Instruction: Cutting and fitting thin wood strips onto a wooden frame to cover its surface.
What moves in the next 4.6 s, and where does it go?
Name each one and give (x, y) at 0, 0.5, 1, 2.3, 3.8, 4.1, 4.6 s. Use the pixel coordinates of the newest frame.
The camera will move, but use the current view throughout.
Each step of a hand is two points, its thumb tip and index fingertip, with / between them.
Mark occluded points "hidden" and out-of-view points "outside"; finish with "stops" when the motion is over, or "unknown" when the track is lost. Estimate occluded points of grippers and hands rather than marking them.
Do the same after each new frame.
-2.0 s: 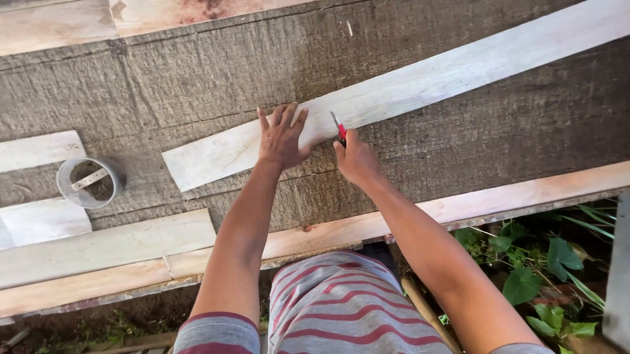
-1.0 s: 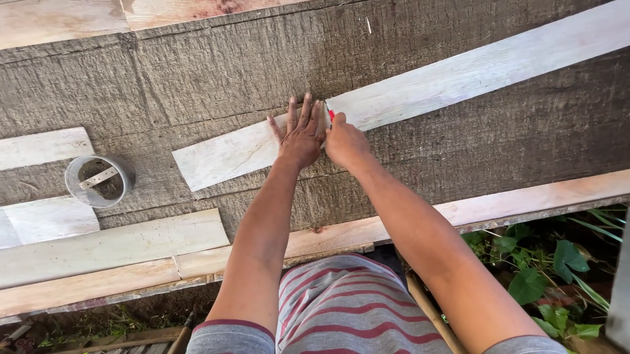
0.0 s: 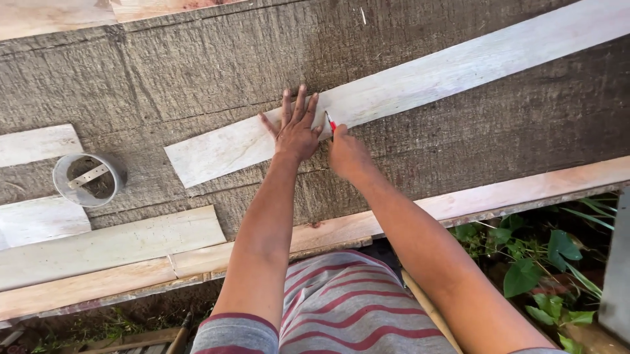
red utility knife: (333, 126) (343, 155) (329, 109) (325, 108) (341, 151) (341, 135) (327, 107)
right hand: (330, 144)/(338, 141) (339, 172)/(346, 168) (324, 127)/(332, 126) (319, 123)/(329, 125) (338, 170)/(349, 158) (333, 154)/(346, 144) (321, 123)/(330, 124)

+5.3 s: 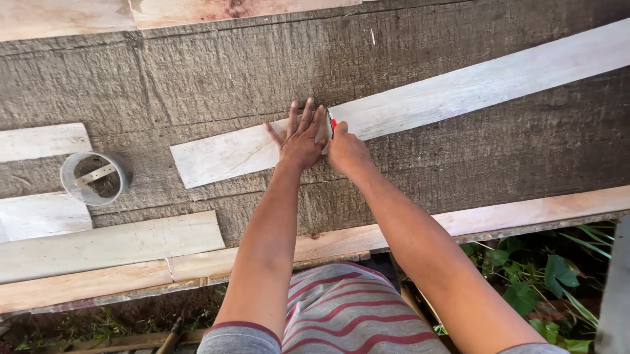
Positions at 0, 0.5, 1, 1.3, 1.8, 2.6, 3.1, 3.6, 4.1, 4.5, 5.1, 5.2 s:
red utility knife: (333, 124) (362, 170) (370, 178) (389, 190) (394, 200) (388, 206) (386, 207) (379, 207) (380, 208) (382, 206) (381, 205) (368, 204)
long pale wood strip: (415, 104) (472, 97) stops
medium pale wood piece: hidden (254, 151) (278, 172) (307, 193) (316, 203) (306, 208) (303, 211) (296, 212) (293, 212) (294, 211) (296, 218) (296, 217)
left hand: (326, 142)/(322, 108) (330, 163)/(325, 114) (350, 182)/(349, 146) (356, 208)/(353, 170) (331, 225)/(317, 187) (305, 221)/(296, 192) (302, 225)/(292, 195) (298, 225)/(285, 197) (295, 225)/(283, 197) (295, 225)/(286, 197) (303, 231)/(296, 200) (303, 235)/(292, 203)
right hand: (325, 143)/(334, 143) (351, 180)/(359, 177) (353, 177)/(360, 175) (372, 197)/(382, 190) (382, 209)/(391, 205) (377, 213)/(385, 208) (374, 214)/(381, 209) (369, 214)/(376, 208) (369, 214)/(376, 210) (370, 214)/(376, 208) (370, 214)/(377, 209) (360, 214)/(368, 211)

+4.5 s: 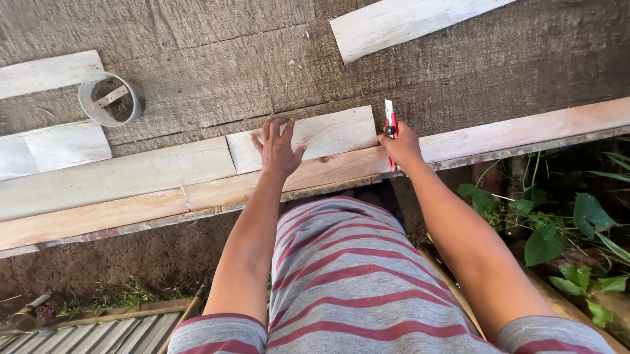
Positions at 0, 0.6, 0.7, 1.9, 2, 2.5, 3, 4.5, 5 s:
red utility knife: (391, 129) (389, 126) (377, 125) (385, 129) (394, 127) (447, 90) (481, 8) outside (447, 1)
long pale wood strip: (443, 10) (443, 10) (443, 10) (443, 10) (443, 10) outside outside outside outside
left hand: (303, 150)/(293, 121) (312, 150)/(303, 118) (311, 156)/(299, 123) (291, 159)/(276, 129) (295, 146)/(280, 123) (382, 71)/(376, 29) (392, 52)/(389, 12) (422, 14)/outside (404, 0)/outside
right hand: (379, 138)/(386, 133) (378, 136)/(386, 131) (369, 135)/(377, 133) (373, 133)/(379, 128) (380, 130)/(387, 126) (431, 91)/(438, 88) (476, 26)/(480, 3) (442, 13)/outside (442, 14)/outside

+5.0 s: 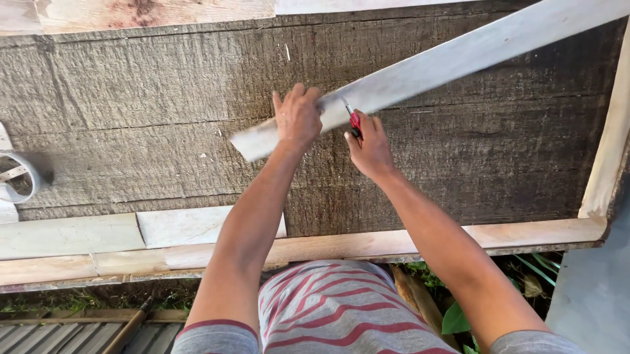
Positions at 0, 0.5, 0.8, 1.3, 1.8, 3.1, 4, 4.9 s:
red utility knife: (354, 121) (358, 139) (353, 127) (347, 103) (346, 92) (344, 164) (328, 132) (326, 128)
long pale wood strip: (443, 64) (432, 69) (424, 46) (421, 43) (421, 37) (438, 104) (428, 102) (418, 107)
left hand: (317, 111)/(318, 102) (315, 108)/(319, 105) (296, 93)/(302, 49) (316, 92)/(304, 68) (281, 85)/(256, 58) (321, 153)/(322, 148) (315, 150)/(317, 112) (315, 149)/(317, 111)
right hand: (348, 134)/(355, 115) (349, 145)/(355, 134) (341, 133)/(348, 124) (337, 111)/(344, 104) (338, 102)/(344, 94) (339, 172)/(343, 159) (327, 153)/(335, 127) (329, 156)/(334, 128)

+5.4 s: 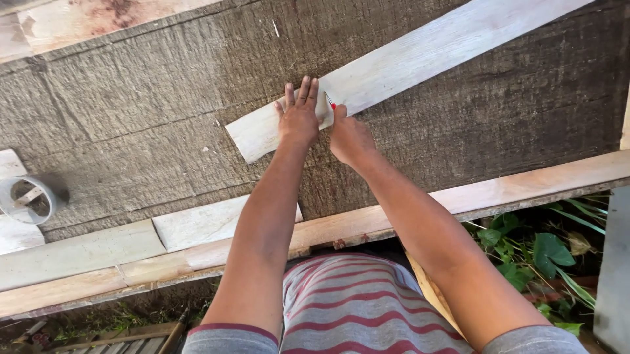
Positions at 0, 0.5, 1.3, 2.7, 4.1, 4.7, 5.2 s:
red utility knife: (334, 106) (346, 137) (328, 96) (352, 145) (336, 109) (346, 132) (350, 144)
long pale wood strip: (418, 55) (424, 53) (433, 48) (434, 48) (443, 43) (440, 47) (439, 47)
right hand: (340, 133)/(338, 118) (349, 161)/(352, 147) (325, 115)/(332, 110) (352, 165)/(358, 152) (340, 136)/(340, 127) (346, 152)/(352, 138) (351, 164)/(356, 152)

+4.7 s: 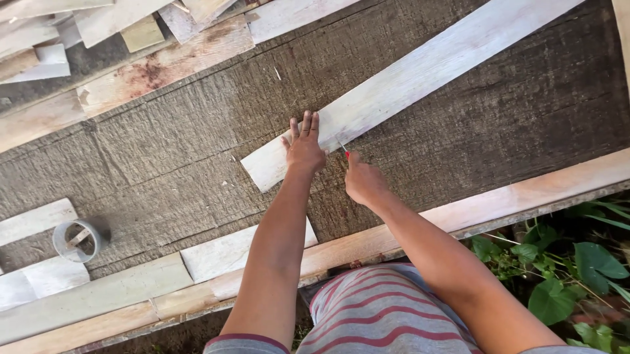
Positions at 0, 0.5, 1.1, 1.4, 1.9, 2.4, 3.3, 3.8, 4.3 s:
red utility knife: (348, 154) (352, 165) (328, 123) (327, 122) (326, 123) (338, 140) (326, 123) (325, 121) (331, 130)
right hand: (349, 173)/(354, 159) (355, 182)/(360, 172) (330, 142)/(334, 130) (326, 141)/(332, 133) (331, 144)/(333, 138) (344, 162)/(344, 154) (327, 141)/(332, 134) (327, 140)/(332, 133) (336, 152)/(337, 146)

